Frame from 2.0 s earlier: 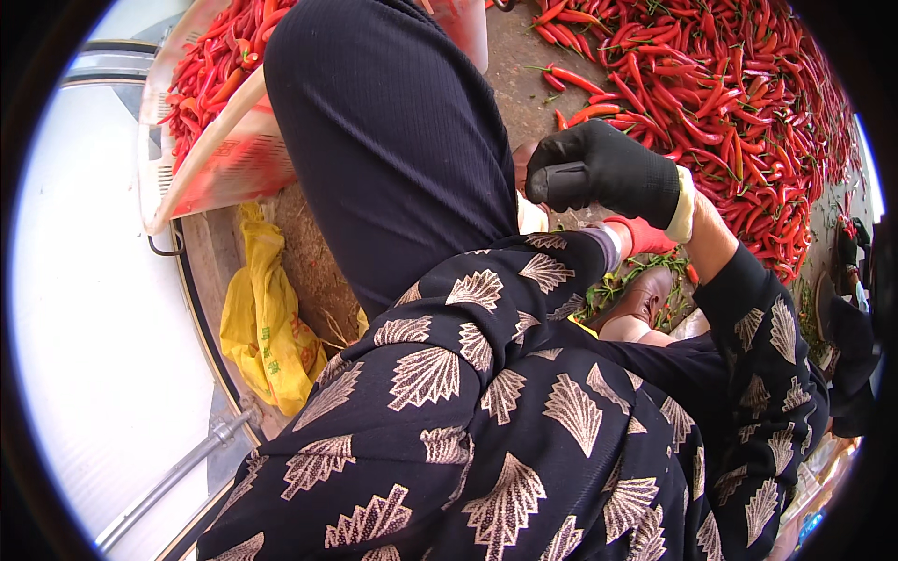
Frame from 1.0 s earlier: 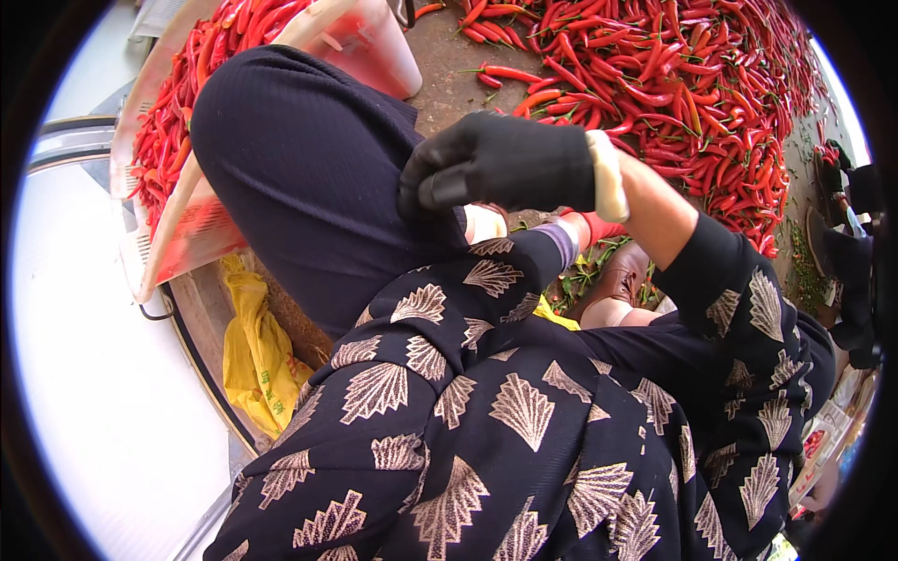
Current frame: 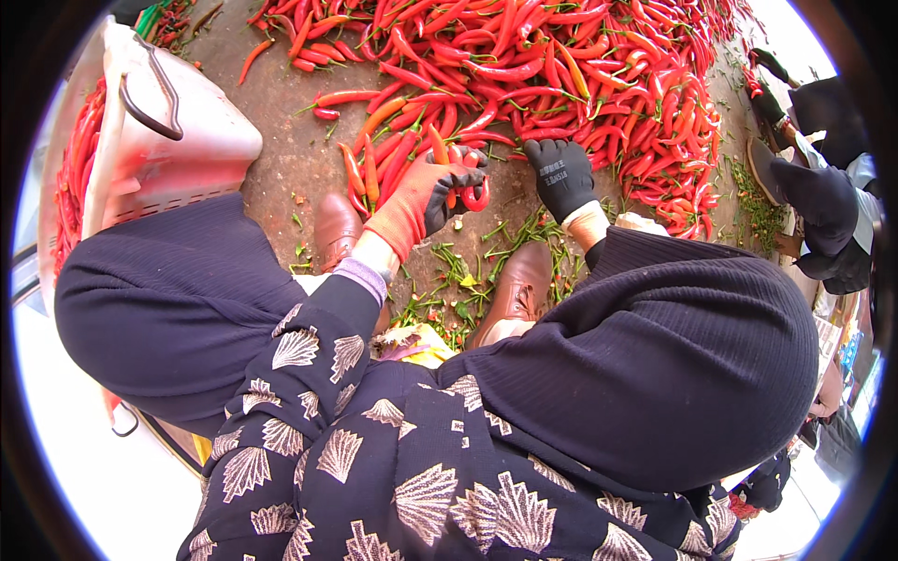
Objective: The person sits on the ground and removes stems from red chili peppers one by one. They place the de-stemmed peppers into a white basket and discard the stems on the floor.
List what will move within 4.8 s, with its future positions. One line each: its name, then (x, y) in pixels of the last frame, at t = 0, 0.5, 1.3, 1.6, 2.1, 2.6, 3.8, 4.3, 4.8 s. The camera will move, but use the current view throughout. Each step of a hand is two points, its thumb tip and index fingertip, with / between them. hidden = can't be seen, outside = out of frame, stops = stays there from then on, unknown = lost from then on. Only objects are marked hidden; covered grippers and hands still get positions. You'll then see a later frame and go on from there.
bunch of red chili peppers: (463, 175) (514, 197) (461, 192) (475, 209) (490, 213) (486, 201) (495, 208) (496, 218) (499, 210)
left hand: (475, 172)/(473, 154) (520, 220)/(518, 199) (477, 170)/(475, 166) (487, 192)/(486, 186) (505, 197)/(505, 193) (501, 190)/(507, 173) (518, 198)/(515, 199) (515, 216)/(522, 209) (507, 203)/(515, 186)
right hand: (540, 162)/(532, 148) (533, 192)/(532, 199) (529, 228)/(534, 218) (604, 169)/(614, 162) (522, 246)/(528, 229) (508, 251)/(514, 239) (580, 191)/(592, 180) (585, 195)/(591, 193) (569, 208)/(575, 209)

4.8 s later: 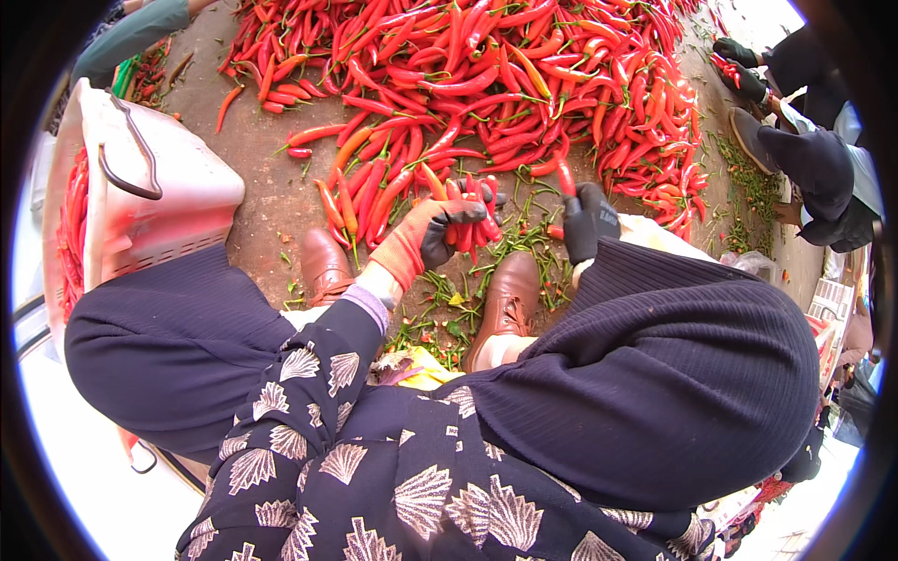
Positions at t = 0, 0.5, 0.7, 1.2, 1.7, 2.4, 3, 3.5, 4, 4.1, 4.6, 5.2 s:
bunch of red chili peppers: (469, 215) (476, 203) (465, 198) (459, 168) (444, 160) hidden hidden hidden hidden hidden hidden hidden
red chili pepper: (565, 178) (504, 215) hidden hidden hidden hidden hidden hidden hidden hidden hidden hidden
orange-red chili pepper: hidden hidden hidden (540, 188) (467, 192) (489, 204) (489, 201) (471, 214) (344, 162) (366, 161) (458, 193) hidden
left hand: (474, 206)/(481, 189) (497, 219)/(501, 199) (475, 196)/(481, 190) (478, 195)/(476, 166) (456, 197)/(470, 161) unknown
right hand: (544, 203)/(551, 203) (495, 245)/(498, 243) (537, 185)/(543, 171) (541, 178)/(547, 169) (482, 188)/(474, 173) (511, 185)/(509, 174) (511, 189)/(512, 173) (491, 198)/(485, 183) (444, 185)/(440, 166) (438, 173)/(424, 156) (465, 174)/(467, 158) (473, 182)/(469, 171)

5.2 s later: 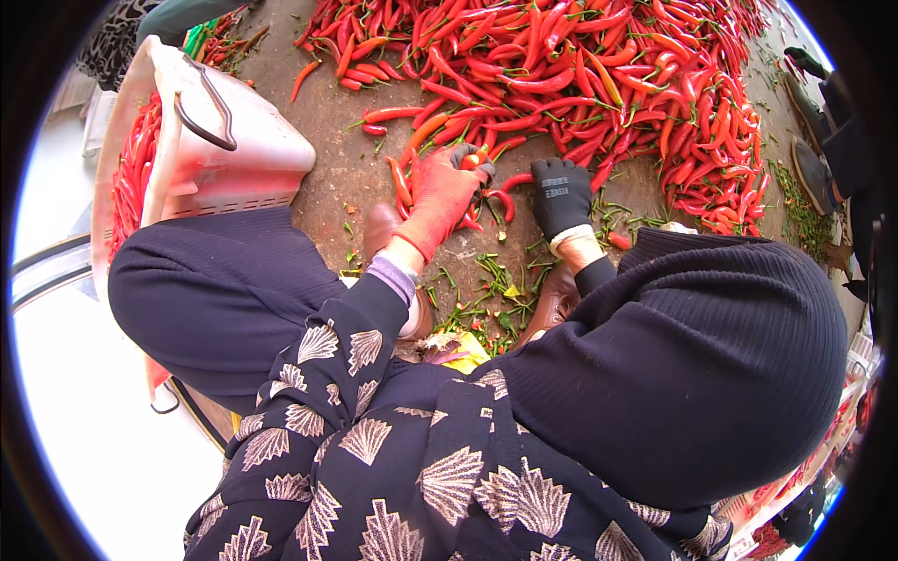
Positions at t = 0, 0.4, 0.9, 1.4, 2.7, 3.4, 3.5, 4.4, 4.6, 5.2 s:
bunch of red chili peppers: (477, 180) (499, 199) (458, 175) (454, 174) (470, 166) (447, 136) (453, 136) (504, 190) (511, 197) (510, 224)
red chili pepper: (518, 181) (518, 203) hidden hidden hidden hidden hidden hidden hidden hidden
long red chili pepper: (605, 168) (605, 168) (605, 168) (605, 168) (605, 168) (605, 168) (605, 168) (605, 168) (588, 188) (521, 207)
left hand: (482, 170)/(474, 154) (514, 192)/(517, 181) (467, 157)/(465, 157) (466, 167)/(457, 161) (485, 167)/(482, 154) (465, 131)/(461, 120) (467, 134)/(463, 121) (530, 184)/(526, 169) (526, 189)/(523, 177) (523, 220)/(525, 211)
right hand: (541, 180)/(538, 169) (521, 210)/(530, 213) (475, 177)/(498, 151) (477, 168)/(503, 158) (525, 207)/(534, 198) (477, 228)/(478, 218) (479, 229)/(481, 220) (582, 195)/(598, 187) (599, 179)/(618, 169) (533, 218)/(534, 199)

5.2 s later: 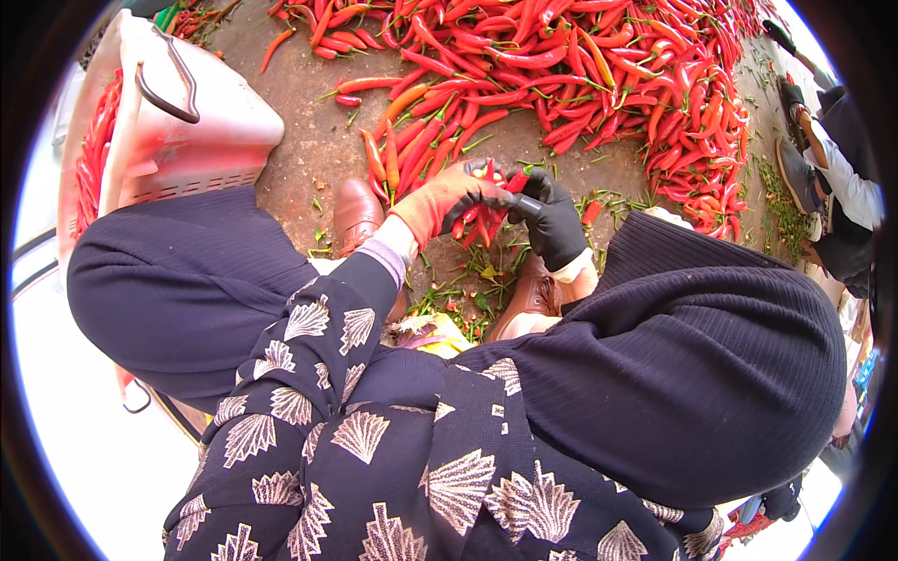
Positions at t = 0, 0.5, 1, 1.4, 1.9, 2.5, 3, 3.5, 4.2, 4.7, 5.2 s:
bunch of red chili peppers: (490, 202) (504, 193) (476, 130) hidden hidden hidden hidden hidden hidden hidden hidden
red chili pepper: hidden hidden hidden hidden (536, 146) (499, 160) (500, 149) hidden hidden hidden hidden
red chili pepper: hidden hidden hidden hidden hidden (574, 179) (561, 182) (541, 185) hidden hidden hidden
bunch of red chili peppers: hidden hidden hidden hidden hidden hidden hidden hidden (419, 130) (479, 140) (477, 149)
green chili stem: hidden hidden hidden hidden hidden hidden hidden hidden hidden (514, 109) (520, 155)
left hand: (504, 198)/(506, 189) (510, 209)/(511, 186) (496, 128)/(485, 102) unknown
right hand: (514, 197)/(515, 176) (536, 171)/(529, 177) (567, 153)/(556, 135) (564, 162)/(556, 149) (541, 141)/(544, 125) (538, 203)/(537, 208) (556, 170)/(560, 160) (559, 167)/(553, 167) (492, 162)/(486, 146) (517, 142)/(518, 132) (524, 165)/(520, 175)

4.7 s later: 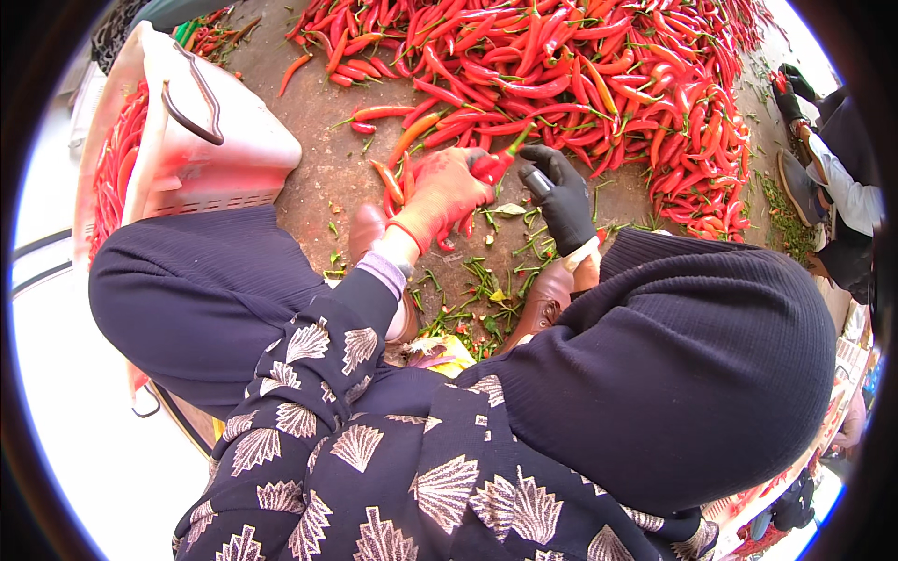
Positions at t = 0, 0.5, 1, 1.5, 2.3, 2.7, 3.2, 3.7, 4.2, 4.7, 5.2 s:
bunch of red chili peppers: (488, 168) (486, 177) (458, 154) (488, 195) (443, 152) (470, 183) (465, 155) (419, 115) (453, 144) (500, 150) (452, 125)
curved red chili pepper: (499, 156) (499, 156) (503, 185) (500, 198) hidden hidden hidden hidden hidden hidden hidden
slender red chili pepper: hidden hidden hidden hidden hidden hidden hidden (436, 204) (499, 191) (527, 150) hidden
small curled red chili pepper: (445, 241) (445, 241) (445, 241) (445, 241) (445, 241) (445, 241) (445, 241) (445, 241) (445, 241) (433, 237) (424, 234)
green chili stem: (521, 137) (528, 183) hidden hidden hidden hidden hidden hidden hidden hidden hidden
left hand: (486, 196)/(482, 167) (482, 191)/(485, 171) (478, 158)/(473, 148) (502, 206)/(490, 202) (461, 144)/(459, 134) (488, 172)/(485, 168) (476, 144)/(481, 138) (442, 113)/(441, 109) (461, 133)/(466, 132) (514, 167)/(507, 145) (467, 118)/(456, 107)
right hand: (524, 170)/(525, 160) (531, 192)/(528, 201) (537, 172)/(530, 160) (512, 203)/(510, 187) (517, 192)/(521, 187) (496, 210)/(503, 207) (488, 179)/(491, 189) (489, 219)/(475, 209) (524, 205)/(522, 195) (496, 210)/(498, 213) (452, 226)/(446, 221)

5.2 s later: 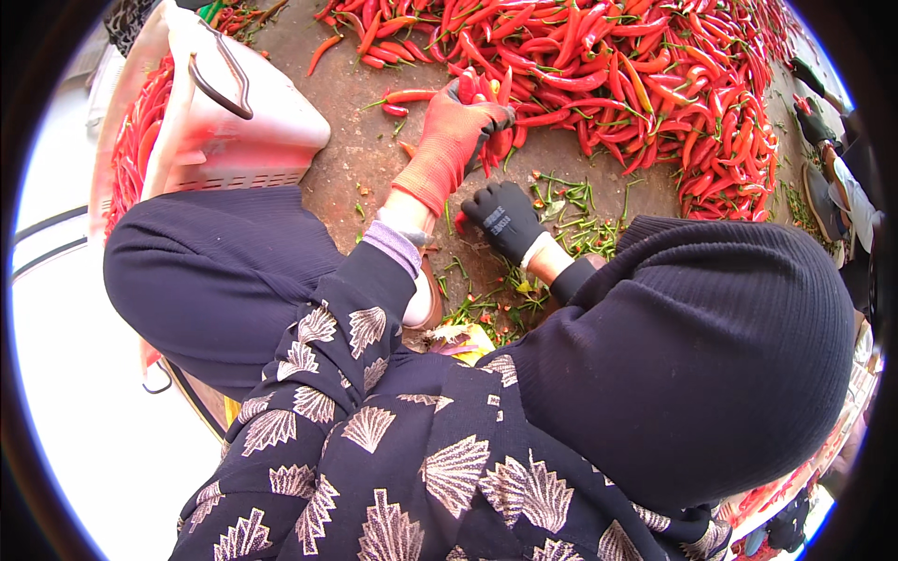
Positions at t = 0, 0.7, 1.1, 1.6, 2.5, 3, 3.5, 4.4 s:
bunch of red chili peppers: (488, 112) (539, 167) (512, 165) hidden hidden hidden hidden hidden
small curled red chili pepper: (462, 220) (549, 189) hidden hidden hidden hidden hidden hidden
orange chili pepper: (442, 167) (442, 167) (442, 167) (442, 167) (522, 175) (470, 156) hidden hidden
bunch of orange-red chili peppers: hidden hidden hidden hidden hidden hidden (508, 172) (478, 145)
green chili stems: hidden hidden hidden hidden (562, 154) (542, 183) (553, 162) (566, 188)
left hand: (504, 106)/(492, 94) (541, 187)/(536, 156) (528, 155)/(534, 152) (92, 88)/(95, 69) (511, 196)/(510, 180) (471, 177)/(471, 150) (508, 188)/(506, 162) (481, 172)/(477, 139)
right hand: (481, 214)/(475, 208) (529, 195)/(526, 206) (538, 199)/(539, 189) (475, 201)/(452, 192) (538, 160)/(534, 152) (519, 198)/(517, 195) (534, 174)/(536, 162) (545, 188)/(540, 177)

